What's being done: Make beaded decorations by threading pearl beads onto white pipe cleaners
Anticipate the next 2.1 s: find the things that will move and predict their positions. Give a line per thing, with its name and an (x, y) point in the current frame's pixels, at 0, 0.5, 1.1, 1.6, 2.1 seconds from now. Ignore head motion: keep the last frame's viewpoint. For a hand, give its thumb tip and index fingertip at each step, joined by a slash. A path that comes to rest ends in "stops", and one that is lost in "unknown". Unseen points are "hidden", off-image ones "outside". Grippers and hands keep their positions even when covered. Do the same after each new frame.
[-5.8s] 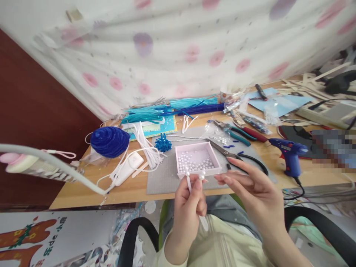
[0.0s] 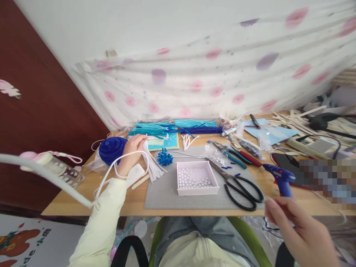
plain white pipe cleaner: (147, 151) (147, 141) (126, 128) (98, 115) (167, 149)
left hand: (149, 139)/(150, 139) (132, 147)/(129, 142) (106, 124)/(105, 121) (69, 126)/(59, 122) (146, 133)/(148, 133)
right hand: (264, 203)/(265, 211) (192, 187)/(193, 194) (163, 162)/(161, 166) (141, 147)/(141, 143) (185, 123)/(181, 133)

